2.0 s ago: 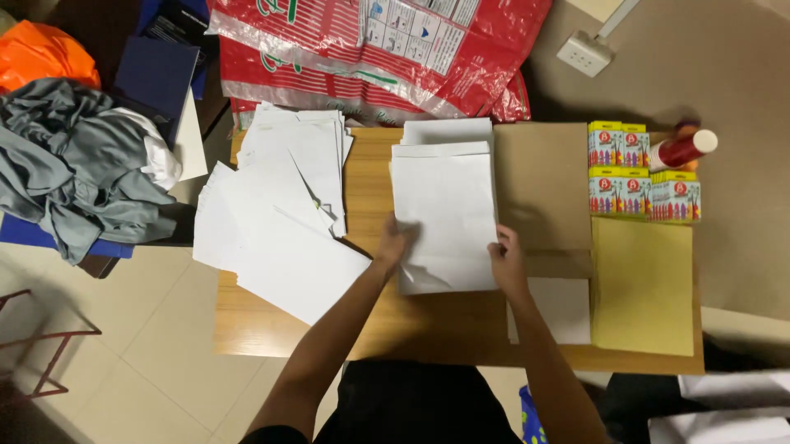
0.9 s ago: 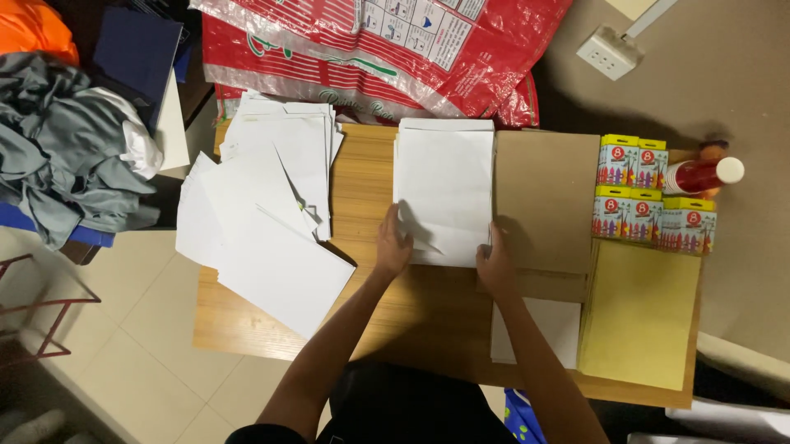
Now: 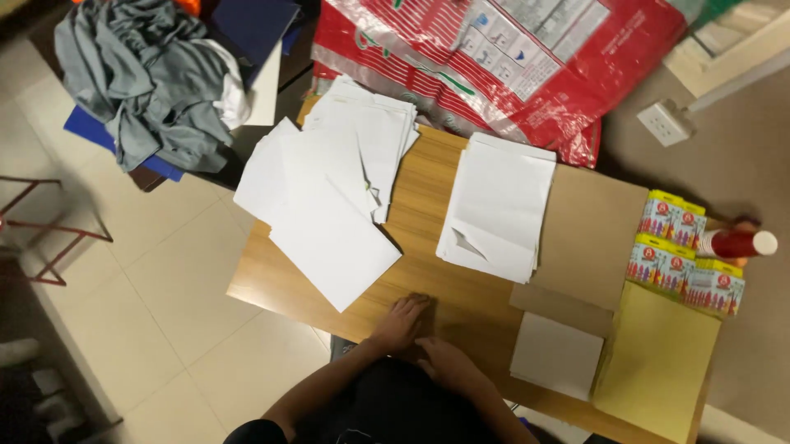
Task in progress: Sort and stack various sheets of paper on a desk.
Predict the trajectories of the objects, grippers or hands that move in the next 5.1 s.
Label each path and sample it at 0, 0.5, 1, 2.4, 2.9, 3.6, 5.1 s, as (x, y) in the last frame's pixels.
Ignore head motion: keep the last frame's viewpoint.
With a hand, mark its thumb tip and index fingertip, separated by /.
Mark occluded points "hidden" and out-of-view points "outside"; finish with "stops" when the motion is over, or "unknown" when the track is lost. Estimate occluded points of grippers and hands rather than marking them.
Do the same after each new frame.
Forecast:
bundle of stiff white sheets: (331, 242) (331, 242) (307, 244) (343, 221) (321, 262) (292, 262) (300, 270)
single white sheet: hidden hidden hidden (197, 120) (197, 120) (222, 140) hidden
left hand: (422, 322)/(428, 297) (341, 306)/(345, 301) (256, 242)/(249, 238) (315, 236)/(308, 210) (282, 255)/(280, 250) (269, 257)/(271, 253) (262, 264)/(261, 256)
right hand: (419, 363)/(417, 341) (410, 289)/(414, 277) (363, 264)/(375, 230) (370, 272)/(380, 264) (397, 260)/(404, 252) (429, 207)/(441, 206) (362, 285)/(365, 280)

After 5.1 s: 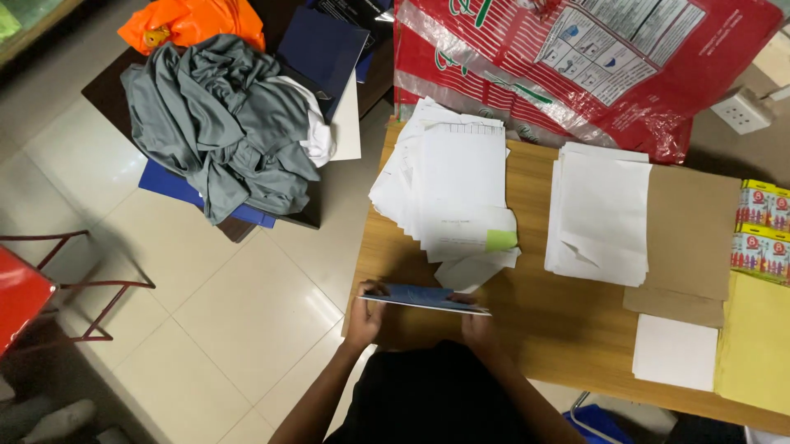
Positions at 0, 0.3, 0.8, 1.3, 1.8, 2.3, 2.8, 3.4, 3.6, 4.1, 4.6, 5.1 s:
bundle of stiff white sheets: (423, 300) (421, 292) (454, 351) (515, 360) (565, 389) (543, 357) (575, 258) (565, 223) (576, 221) (590, 224) stops
left hand: (385, 297)/(381, 289) (382, 300)/(378, 295) (422, 342)/(428, 322) (484, 333)/(490, 332) (511, 378)/(520, 363) (494, 373)/(495, 358) (532, 279)/(523, 260) (533, 239)/(519, 209) (535, 256)/(528, 232) (521, 347)/(526, 325) (513, 355)/(515, 328) (498, 403)/(504, 389)
right hand: (460, 308)/(462, 302) (457, 307)/(457, 304) (485, 353)/(488, 344) (571, 395)/(573, 387) (577, 403)/(580, 387) (567, 354)/(566, 348) (608, 305)/(613, 301) (598, 254)/(605, 240) (612, 273)/(615, 258) (550, 372)/(543, 350) (551, 364)/(543, 341) (581, 389)/(573, 364)

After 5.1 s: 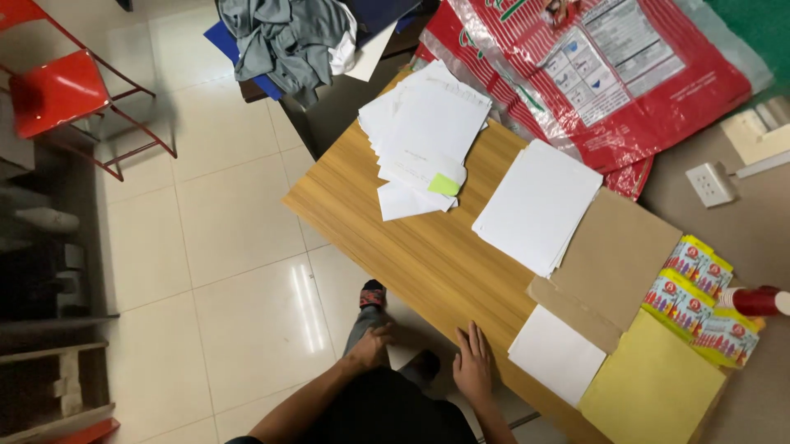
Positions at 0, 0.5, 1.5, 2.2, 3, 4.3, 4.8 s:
bundle of white papers with green sticky note: (433, 136) (433, 136) (409, 180) (408, 192) (406, 192) (400, 176) (395, 161)
left hand: (384, 352)/(396, 341) (363, 294)/(386, 286) (378, 225)/(384, 219) (345, 228)/(350, 227) (350, 248)/(354, 249) (338, 214)/(348, 211) (372, 184)/(376, 163)
right hand: (458, 354)/(460, 327) (451, 251)/(463, 240) (378, 249)/(388, 241) (378, 247)/(390, 226) (394, 246)/(393, 240) (409, 213)/(406, 213) (392, 179)/(404, 170)

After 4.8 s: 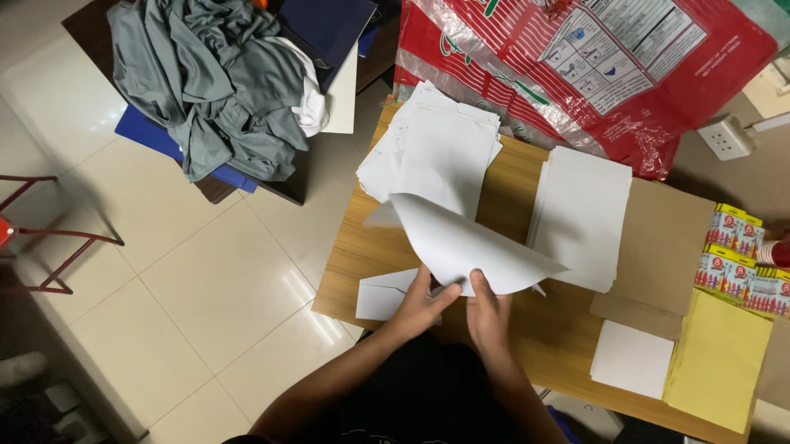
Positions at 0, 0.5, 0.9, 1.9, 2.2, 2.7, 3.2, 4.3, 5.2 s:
bundle of white papers with green sticky note: (467, 247) (446, 262) (424, 282) (437, 283) (441, 282) (450, 300) (483, 287) (476, 290) (634, 366)
left hand: (459, 288)/(443, 252) (411, 275)/(413, 270) (380, 288)/(369, 271) (385, 271)/(379, 257) (397, 268)/(383, 255) (408, 278)/(411, 264) (440, 282)/(440, 262) (427, 287)/(436, 276) (601, 317)/(680, 307)
right hand: (478, 275)/(481, 254) (429, 300)/(421, 299) (486, 299)/(470, 294) (503, 326)/(506, 325) (492, 305)/(494, 300) (503, 294)/(522, 272) (518, 290)/(519, 285) (474, 311)/(474, 310) (620, 358)/(616, 349)

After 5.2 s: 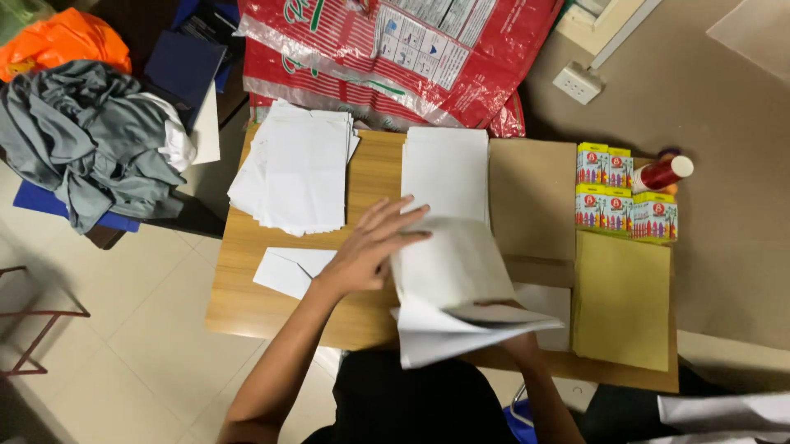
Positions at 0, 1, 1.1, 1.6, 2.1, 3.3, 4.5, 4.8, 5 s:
bundle of white papers with green sticky note: (463, 308) (465, 280) (468, 281) (468, 289) (467, 290) (462, 290) (444, 213) (443, 195) (441, 192)
left hand: (386, 262)/(429, 233) (418, 290)/(414, 264) (422, 290)/(418, 271) (418, 297)/(426, 276) (409, 299)/(425, 278) (411, 297)/(420, 279) (404, 198)/(399, 198) (407, 240)/(394, 222) (406, 255)/(393, 236)
right hand: (485, 310)/(480, 302) (491, 293)/(490, 285) (491, 293)/(490, 283) (496, 299)/(495, 296) (489, 305)/(490, 303) (485, 305)/(482, 307) (476, 268)/(472, 259) (478, 243)/(477, 234) (477, 239)/(478, 232)

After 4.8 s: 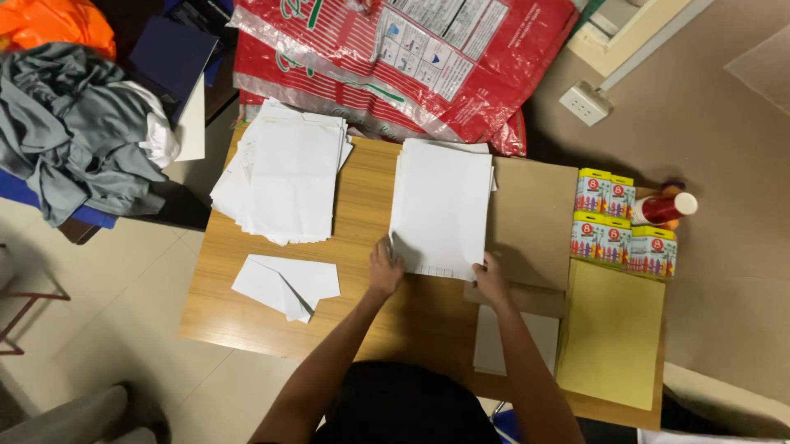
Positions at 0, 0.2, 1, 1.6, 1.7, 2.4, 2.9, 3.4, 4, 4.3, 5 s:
white envelopes: (286, 286) (286, 286) (286, 286) (286, 286) (286, 286) (286, 286) (292, 288) (287, 293) (300, 299) (310, 307) (320, 313)
left hand: (400, 255)/(387, 234) (398, 269)/(386, 247) (393, 272)/(417, 246) (406, 270)/(416, 241) (408, 270)/(417, 242) (315, 320)/(298, 299) (301, 323)/(296, 307) (289, 318)/(295, 299) (295, 335)/(297, 316) (307, 335)/(310, 318) (300, 316)/(302, 310)
right hand: (473, 262)/(473, 252) (473, 257)/(475, 248) (441, 327)/(449, 313) (436, 331)/(433, 324) (437, 332)/(433, 325) (426, 336)/(425, 333) (364, 325)/(363, 312) (328, 313)/(334, 283) (335, 322)/(340, 313) (332, 325)/(343, 307) (349, 313)/(355, 313)

